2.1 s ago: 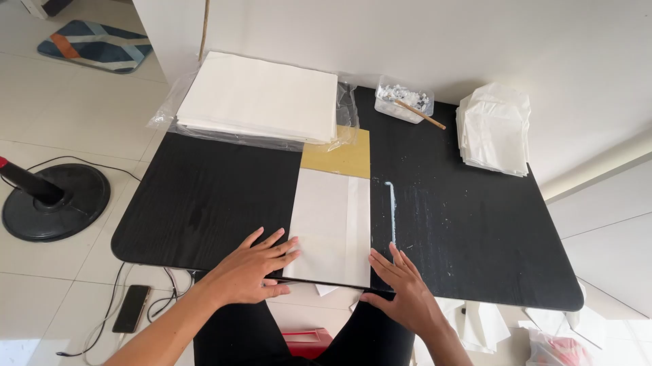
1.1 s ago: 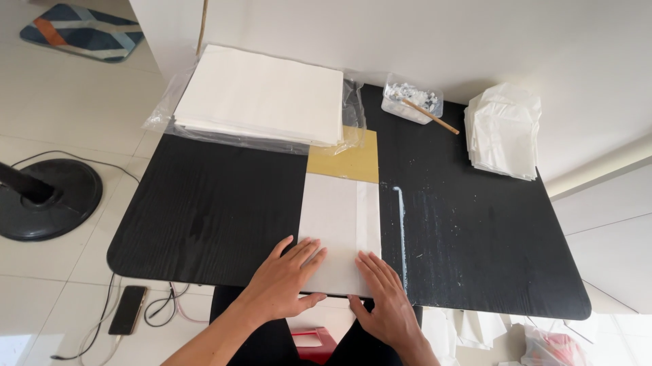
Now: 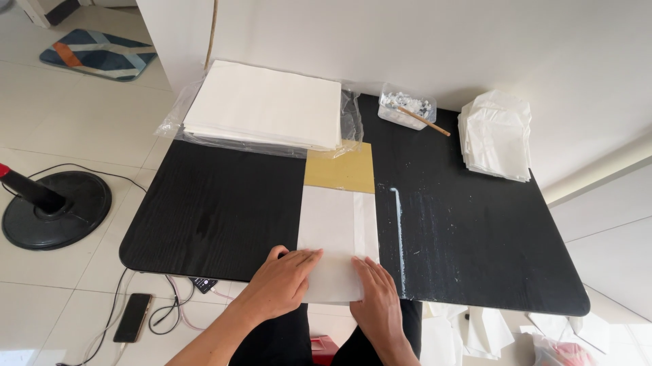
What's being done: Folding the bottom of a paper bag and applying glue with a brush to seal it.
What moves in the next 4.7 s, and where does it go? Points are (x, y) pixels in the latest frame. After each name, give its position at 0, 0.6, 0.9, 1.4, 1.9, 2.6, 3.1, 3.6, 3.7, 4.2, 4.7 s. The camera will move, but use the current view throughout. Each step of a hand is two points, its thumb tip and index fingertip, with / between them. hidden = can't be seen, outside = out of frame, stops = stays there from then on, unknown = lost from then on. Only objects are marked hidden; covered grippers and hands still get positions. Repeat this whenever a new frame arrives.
left hand: (303, 275)/(322, 252) (311, 273)/(323, 252) (313, 277)/(323, 253) (320, 262)/(329, 248) (322, 251)/(329, 239) (319, 255)/(315, 233) (320, 251)/(321, 246) (322, 248)/(335, 234) (322, 249)/(333, 231) (331, 274)/(334, 231) (333, 261)/(333, 232)
right hand: (368, 298)/(355, 261) (371, 301)/(350, 257) (378, 299)/(349, 261) (357, 270)/(354, 248) (363, 263)/(362, 242) (371, 259)/(367, 246) (361, 263)/(358, 251) (357, 263)/(351, 245) (356, 262)/(348, 242) (357, 266)/(351, 246) (351, 267)/(351, 243)

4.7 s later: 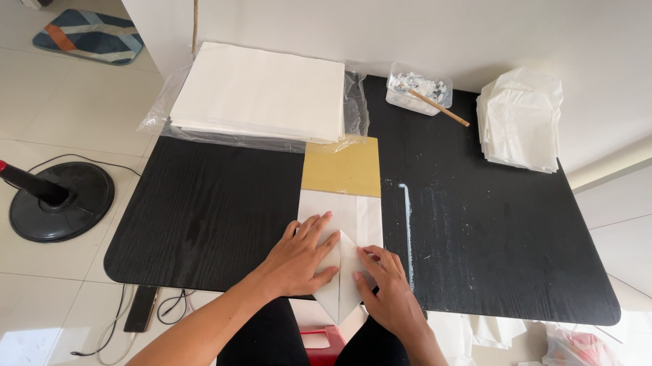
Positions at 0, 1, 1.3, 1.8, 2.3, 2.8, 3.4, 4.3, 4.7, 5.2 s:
left hand: (337, 269)/(338, 235) (330, 259)/(342, 251) (337, 277)/(339, 254) (337, 280)/(339, 233) (337, 271)/(332, 235) (323, 277)/(333, 241) (341, 313)/(334, 247) (327, 295)/(316, 295) (315, 291)/(321, 300) (333, 279)/(333, 263)
right hand: (357, 276)/(357, 249) (356, 259)/(346, 236) (356, 261)/(346, 238) (351, 257)/(341, 233) (349, 247)/(341, 225) (374, 277)/(363, 260) (336, 317)/(358, 262) (342, 304)/(344, 287) (359, 305)/(353, 295) (357, 289)/(362, 278)

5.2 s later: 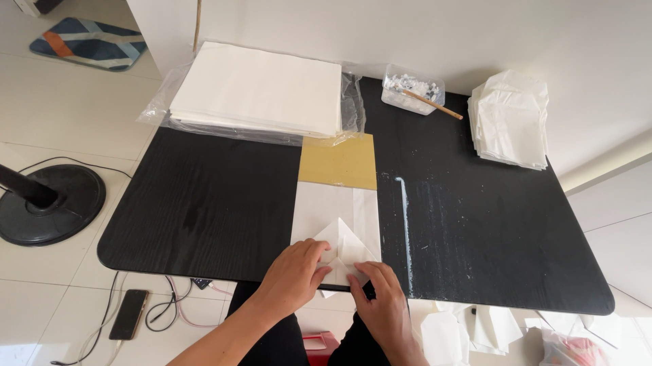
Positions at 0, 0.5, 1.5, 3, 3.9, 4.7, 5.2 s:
left hand: (329, 268)/(328, 251) (336, 263)/(324, 230) (327, 243)/(326, 242) (324, 248)/(326, 249) (313, 281)/(334, 259) (335, 262)/(335, 234) (336, 259)/(335, 223)
right hand: (352, 278)/(357, 266) (345, 262)/(361, 241) (357, 243)/(354, 238) (353, 253)/(347, 248) (355, 287)/(331, 268) (342, 267)/(344, 258) (340, 260)/(350, 247)

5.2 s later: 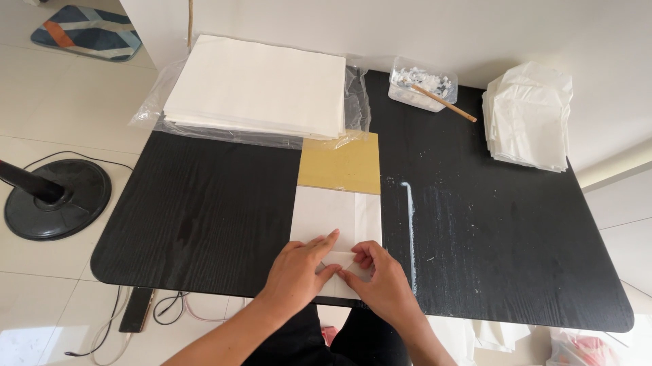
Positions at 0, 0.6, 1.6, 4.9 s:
white paper bag: (336, 243) (336, 246) (340, 223) hidden
wooden glue brush: (443, 102) (443, 102) (453, 82) (494, 80)
left hand: (336, 268)/(336, 231) (329, 272)/(328, 237) (325, 246)/(313, 250) unknown
right hand: (340, 272)/(350, 257) (395, 222)/(404, 204) (465, 82)/(458, 82) (530, 76)/(507, 85)

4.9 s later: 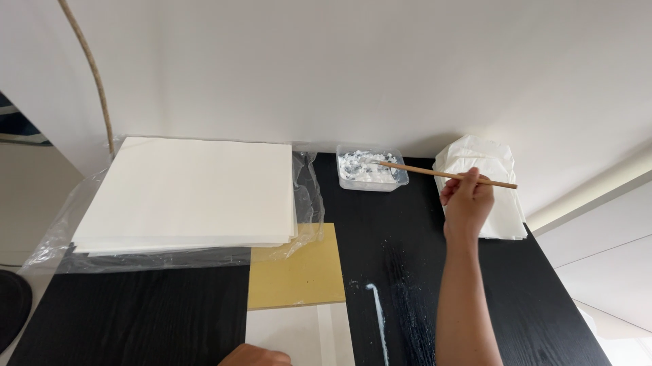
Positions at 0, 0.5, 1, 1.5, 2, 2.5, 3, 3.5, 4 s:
white paper bag: hidden (305, 365) outside stops
wooden glue brush: (443, 174) (464, 180) (485, 337) (390, 359) (388, 351) outside outside outside outside
right hand: (477, 171)/(457, 179) (535, 172)/(497, 178) (500, 327)/(478, 329) (391, 359)/(375, 354) (384, 355)/(371, 350) outside outside outside/(394, 364) outside/(396, 365)

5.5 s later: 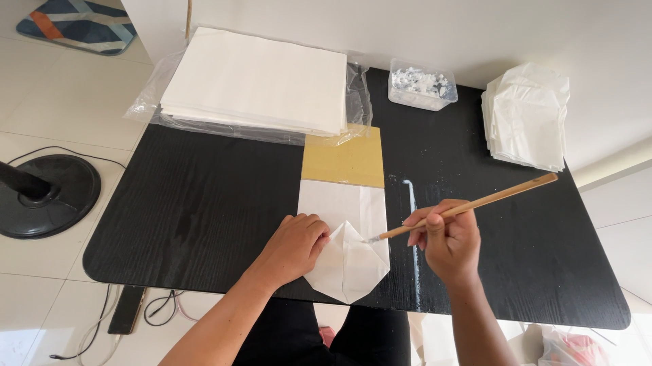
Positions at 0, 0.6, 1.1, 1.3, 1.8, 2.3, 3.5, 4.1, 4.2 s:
wooden glue brush: (461, 208) (464, 205) (452, 203) (453, 200) (451, 197) (444, 206) (436, 222) (427, 218) (428, 217)
left hand: (325, 240)/(323, 243) (325, 240)/(323, 243) (325, 240)/(324, 243) (325, 241)/(324, 243) (325, 242)/(324, 243) (324, 242)/(324, 243) (335, 266)/(315, 250) (334, 266)/(311, 258) (334, 266)/(311, 257)
right hand: (435, 213)/(430, 213) (440, 208)/(435, 208) (436, 204)/(429, 206) (436, 200)/(428, 202) (428, 199)/(421, 199) (418, 208)/(412, 207) (415, 221)/(409, 218) stops

